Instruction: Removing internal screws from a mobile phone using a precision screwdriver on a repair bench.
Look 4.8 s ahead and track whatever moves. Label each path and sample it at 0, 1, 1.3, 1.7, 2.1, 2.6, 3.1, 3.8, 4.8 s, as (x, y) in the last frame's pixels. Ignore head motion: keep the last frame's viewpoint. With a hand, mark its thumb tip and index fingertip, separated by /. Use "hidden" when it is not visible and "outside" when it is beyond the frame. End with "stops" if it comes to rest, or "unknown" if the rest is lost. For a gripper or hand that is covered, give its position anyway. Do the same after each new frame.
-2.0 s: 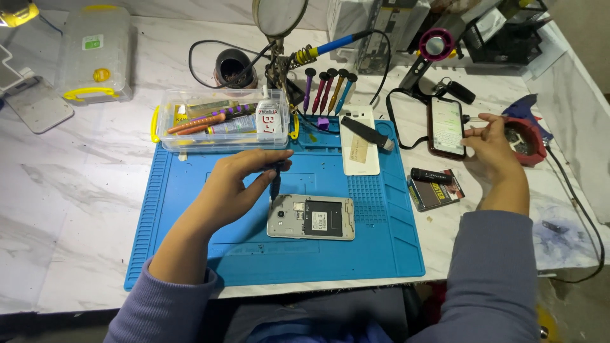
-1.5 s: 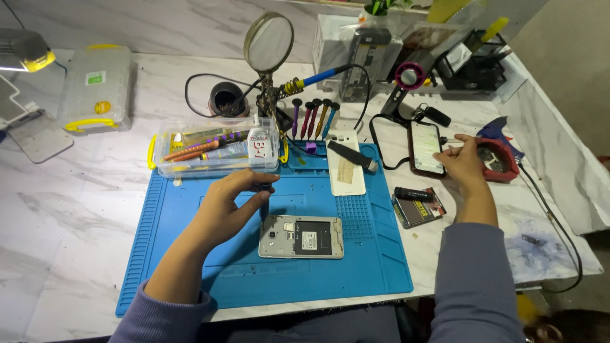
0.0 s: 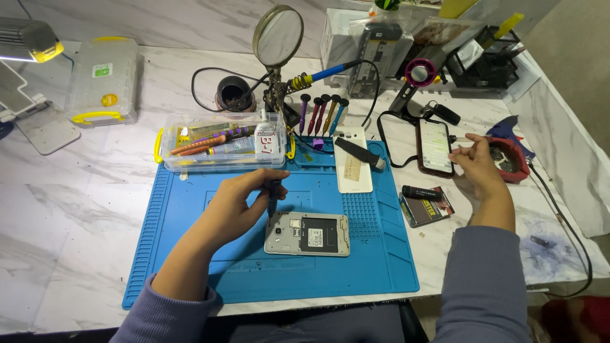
left hand: (264, 196)/(286, 178) (268, 192)/(288, 179) (266, 193)/(288, 179) (270, 186)/(282, 167) (272, 184)/(271, 174) (264, 205)/(291, 176) (267, 204)/(290, 173) (268, 202)/(291, 173) (259, 203)/(287, 169)
right hand: (452, 156)/(465, 137) (479, 135)/(465, 137) (478, 135)/(464, 139) (479, 136)/(465, 138) (478, 136)/(464, 138) (445, 159)/(463, 136) (447, 152)/(468, 135) (442, 158)/(467, 133) (452, 161)/(469, 135)

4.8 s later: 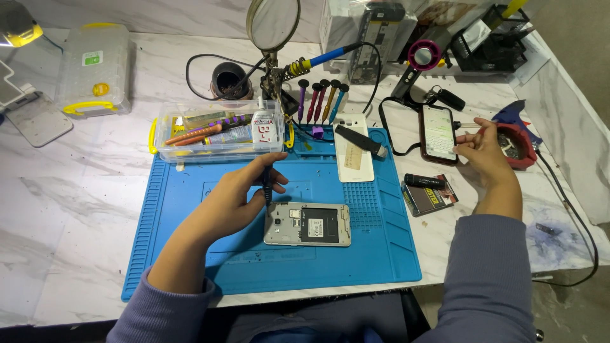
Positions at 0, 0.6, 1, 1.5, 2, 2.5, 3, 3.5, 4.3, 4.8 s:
right hand: (456, 149)/(474, 121) (458, 147)/(474, 121) (456, 145)/(474, 122) (450, 141)/(473, 119) (460, 137)/(475, 122) (442, 141)/(470, 122) (438, 144)/(469, 120) (441, 146)/(468, 122) (452, 152)/(472, 120) (451, 147)/(468, 119)

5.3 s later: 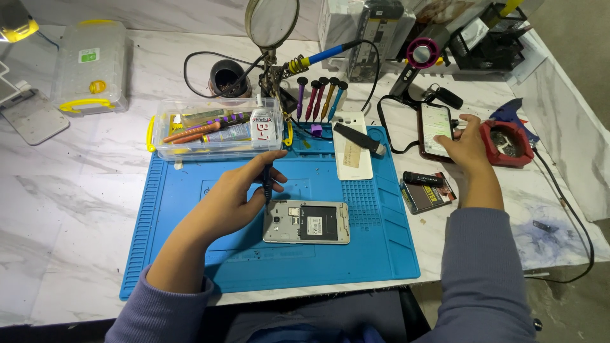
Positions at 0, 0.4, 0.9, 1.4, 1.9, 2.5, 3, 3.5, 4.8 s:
left hand: (259, 192)/(284, 154) (261, 193)/(284, 153) (258, 192)/(285, 155) (257, 191)/(286, 155) (257, 191)/(286, 156) (257, 191)/(286, 156) (260, 194)/(283, 154) (263, 185)/(284, 154) (263, 179)/(283, 157)
right hand: (440, 141)/(464, 120) (448, 141)/(465, 124) (453, 146)/(468, 121) (455, 150)/(467, 121) (455, 146)/(468, 121) (452, 144)/(467, 121) (437, 139)/(465, 122) (455, 139)/(469, 122) (447, 141)/(469, 119)

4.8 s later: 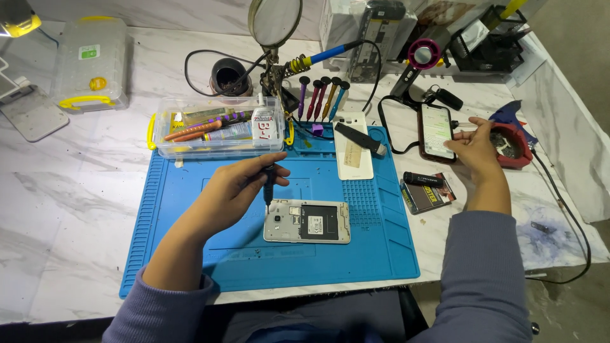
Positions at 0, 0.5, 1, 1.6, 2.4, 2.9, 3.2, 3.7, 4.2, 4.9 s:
left hand: (264, 177)/(284, 156) (270, 174)/(279, 153) (276, 181)/(283, 168) stops

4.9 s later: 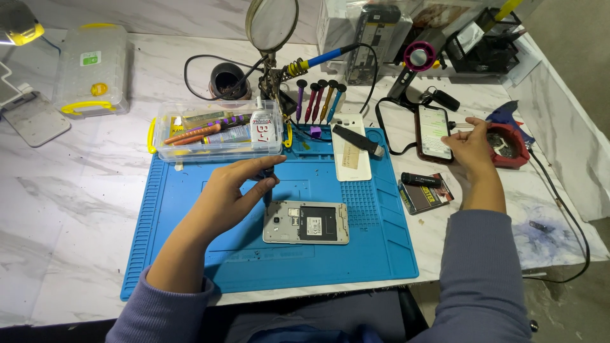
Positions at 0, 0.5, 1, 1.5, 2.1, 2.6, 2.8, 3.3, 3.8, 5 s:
left hand: (272, 181)/(283, 155) (272, 181)/(283, 156) (272, 182)/(283, 155) (268, 186)/(282, 155) (265, 186)/(283, 155) (266, 187)/(283, 153) (265, 186)/(283, 154) (265, 186)/(283, 154) (265, 181)/(281, 154) (270, 190)/(292, 166)
right hand: (445, 139)/(468, 123) (441, 148)/(467, 122) (444, 144)/(468, 122) (438, 139)/(465, 122) (431, 141)/(462, 119) (434, 141)/(462, 121) (428, 139)/(461, 118) (449, 142)/(468, 123) (450, 141)/(467, 123) (447, 146)/(467, 122)

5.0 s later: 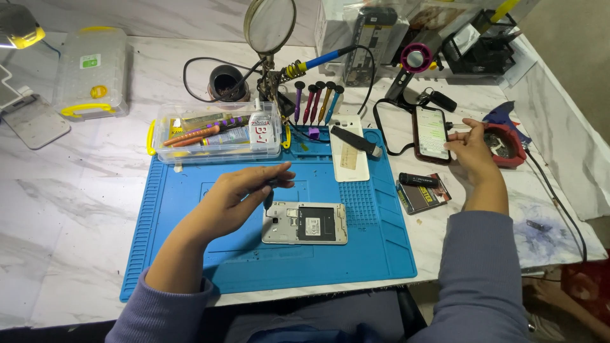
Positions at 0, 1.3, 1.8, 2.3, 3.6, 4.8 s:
right hand: (444, 146)/(464, 122) (442, 149)/(467, 120) (429, 138)/(462, 118) (438, 151)/(463, 122) (435, 138)/(462, 122) (444, 153)/(468, 120)

